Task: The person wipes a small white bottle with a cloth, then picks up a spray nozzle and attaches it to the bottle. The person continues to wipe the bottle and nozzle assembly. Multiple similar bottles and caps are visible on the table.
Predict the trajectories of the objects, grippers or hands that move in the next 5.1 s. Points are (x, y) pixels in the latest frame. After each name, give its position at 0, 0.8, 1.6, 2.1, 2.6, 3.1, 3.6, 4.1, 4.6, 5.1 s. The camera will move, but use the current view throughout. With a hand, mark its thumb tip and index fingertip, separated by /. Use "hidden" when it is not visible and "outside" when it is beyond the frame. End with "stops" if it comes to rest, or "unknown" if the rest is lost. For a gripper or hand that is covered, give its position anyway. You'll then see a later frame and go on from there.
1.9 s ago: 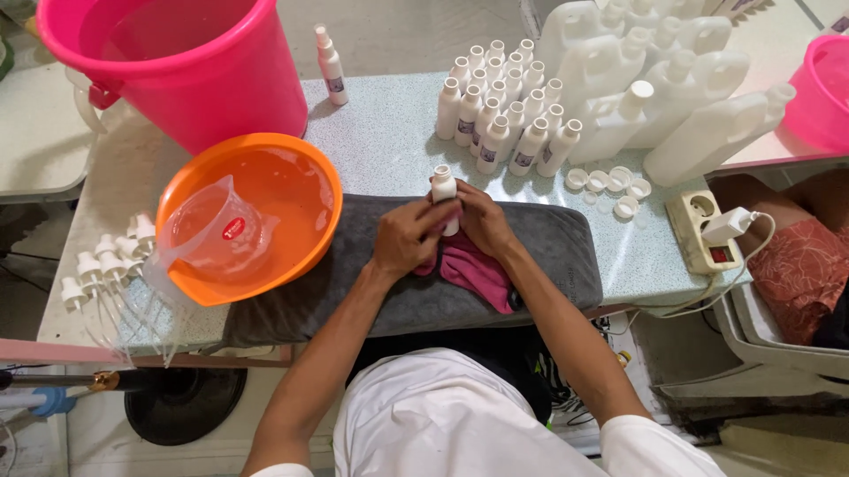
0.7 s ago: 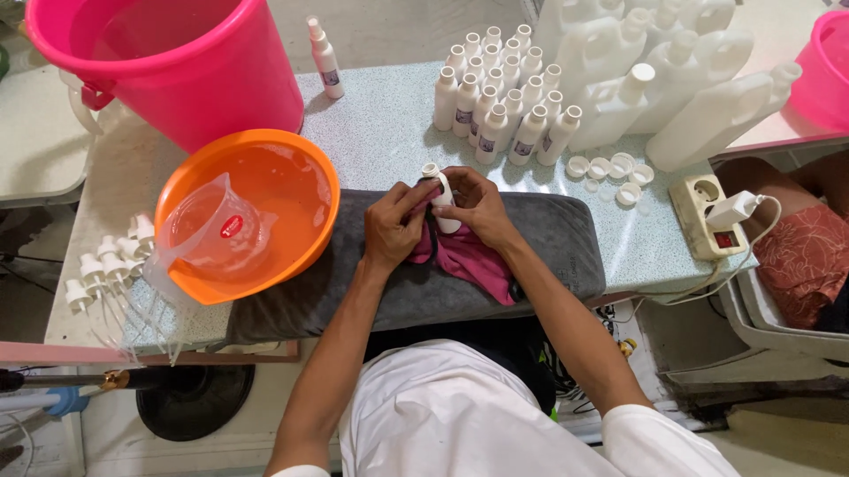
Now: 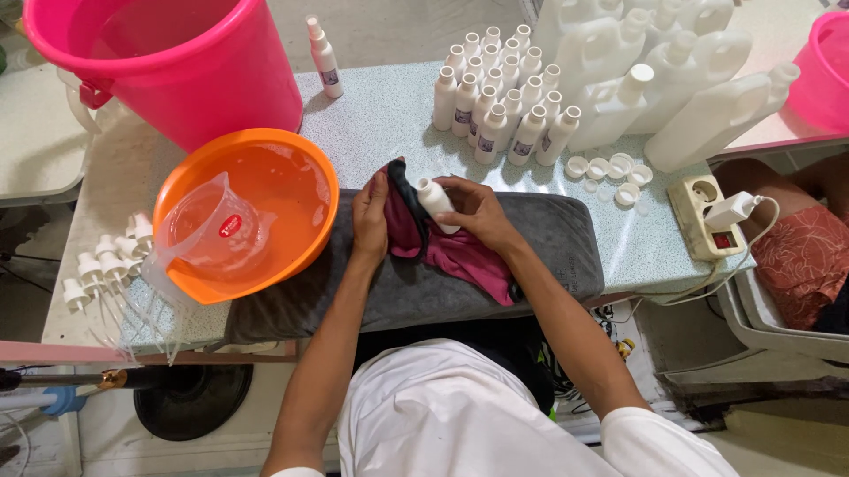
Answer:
left hand: (380, 170)/(403, 167) (440, 180)/(437, 172) (409, 168)/(422, 172) (395, 163)/(419, 153) (441, 188)/(430, 164) (436, 179)/(434, 179) (434, 173)/(423, 181) (444, 191)/(445, 179) (442, 182)/(444, 175) (442, 175)/(444, 163)
right hand: (433, 220)/(431, 182) (436, 217)/(436, 178) (439, 205)/(443, 168) (435, 206)/(436, 166) (435, 211)/(437, 172) (430, 208)/(434, 182) (419, 210)/(421, 188) (434, 209)/(438, 190) (434, 201)/(439, 185) (434, 202)/(442, 182)

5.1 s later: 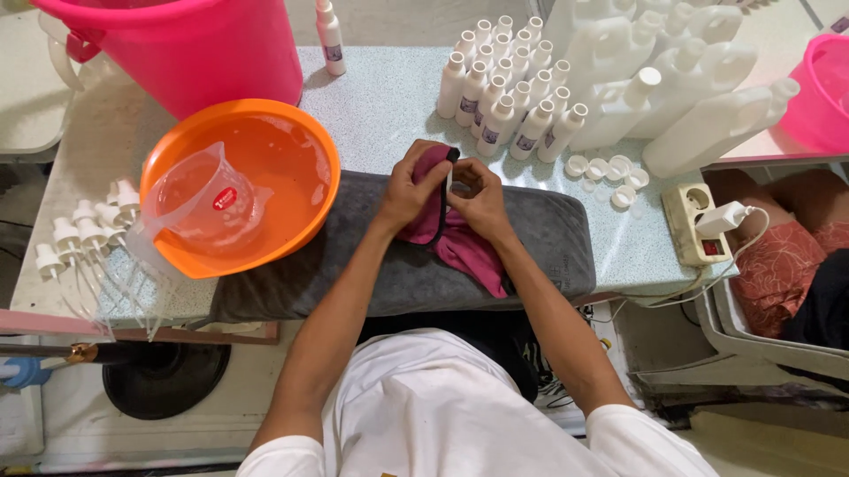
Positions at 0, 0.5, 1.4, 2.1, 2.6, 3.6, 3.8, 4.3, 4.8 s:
left hand: (450, 164)/(453, 151) (456, 163)/(454, 164) (449, 161)/(452, 159) (444, 164)/(450, 156) (444, 165)/(450, 164) (445, 166)/(450, 162) (454, 169)/(448, 163) (455, 170)/(449, 162) (431, 161)/(443, 160)
right hand: (437, 191)/(447, 171) (431, 194)/(445, 174) (436, 191)/(445, 174) (439, 199)/(449, 179) (435, 199)/(445, 180) (439, 195)/(450, 183) (436, 195)/(447, 181) (440, 193)/(448, 182) (429, 200)/(426, 175)

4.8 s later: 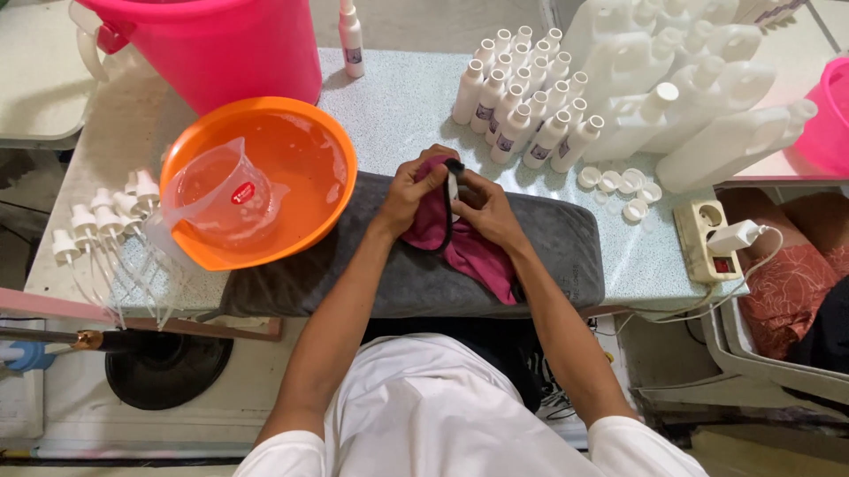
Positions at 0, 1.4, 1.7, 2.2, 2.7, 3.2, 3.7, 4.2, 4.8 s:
small white plastic bottle: (452, 191) (464, 182) (465, 175) (462, 181) (459, 177) (463, 167) (458, 177) (454, 183) (455, 186)
left hand: (448, 165)/(460, 165) (453, 167)/(467, 164) (469, 183)/(464, 147) (476, 191)/(459, 159) (435, 160)/(455, 157) (468, 189)/(460, 189) (454, 181)/(446, 187) (442, 173)/(439, 180) (442, 175)/(436, 188)
right hand: (442, 204)/(441, 179) (448, 203)/(458, 179) (452, 194)/(466, 176) (453, 197)/(466, 180) (448, 195)/(461, 163) (456, 192)/(464, 160) (447, 197)/(455, 166) (446, 203)/(454, 171) (446, 207)/(454, 174)

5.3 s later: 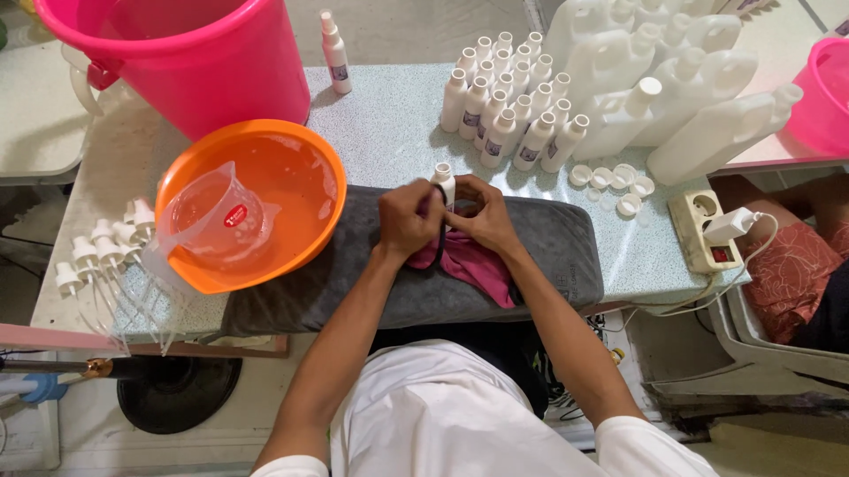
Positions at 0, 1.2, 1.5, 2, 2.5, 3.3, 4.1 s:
left hand: (439, 192)/(431, 207) (441, 192)/(432, 207) (444, 192)/(434, 207) (449, 210)/(440, 215) (431, 187)/(429, 194) (439, 191)/(435, 204) (450, 205)/(442, 219)

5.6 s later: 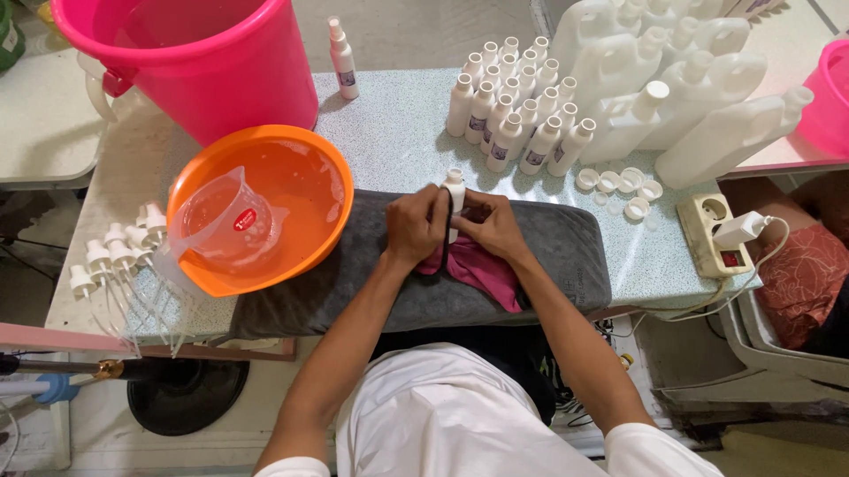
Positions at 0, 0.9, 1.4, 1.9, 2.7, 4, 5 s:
small white plastic bottle: (454, 200) (470, 181) (460, 190) (459, 174) (462, 177) (455, 174) (480, 179)
left hand: (446, 192)/(436, 214) (469, 208)/(473, 185) (452, 216)/(464, 197) (457, 211)/(465, 188) (452, 208)/(466, 196) (441, 204)/(456, 206) (450, 212)/(450, 202)
right hand: (444, 221)/(444, 188) (458, 201)/(453, 177) (468, 186)/(447, 153) (445, 179)/(471, 158) (442, 197)/(448, 148) (442, 190)/(453, 155) (470, 196)/(476, 174)

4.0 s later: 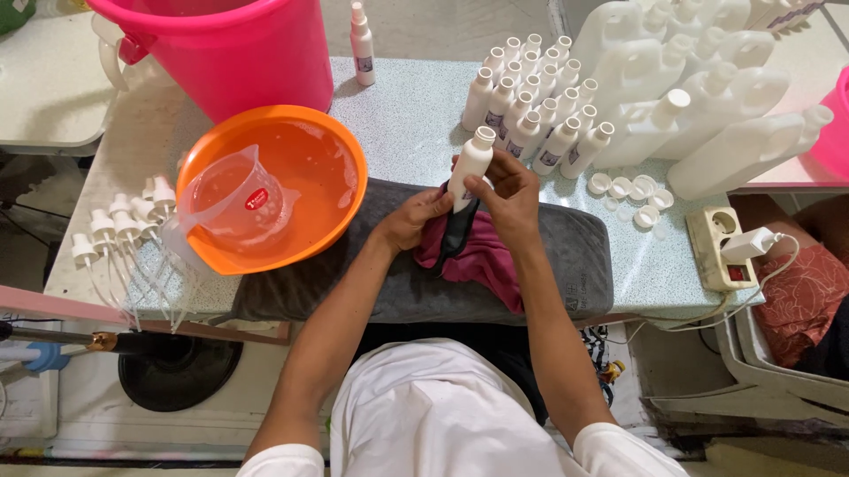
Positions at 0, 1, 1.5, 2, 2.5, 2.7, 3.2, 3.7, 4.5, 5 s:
small white plastic bottle: (471, 167) (495, 174) (479, 205) (463, 164) (427, 177) stops
magenta cloth with black trim: (468, 249) (492, 255) (482, 260) (480, 250) (479, 255) (460, 254) stops
white spray nozzle with tube: hidden hidden hidden hidden hidden hidden hidden hidden (161, 185) (125, 165)
left hand: (452, 197)/(467, 200) (464, 204)/(464, 195) (454, 188)/(460, 179) (468, 267)/(469, 265) (455, 262)/(452, 258) (432, 279)/(432, 268) (142, 214)/(126, 210) (182, 192)/(150, 197) (164, 190)/(161, 204) (134, 182)/(110, 172)
right hand: (457, 182)/(471, 148) (483, 191)/(491, 169) (466, 222)/(480, 188) (454, 177)/(475, 146) (417, 191)/(431, 157) (418, 194)/(431, 156) (433, 224)/(448, 174) (441, 229)/(449, 223) (350, 269)/(352, 267) (352, 265)/(359, 265)

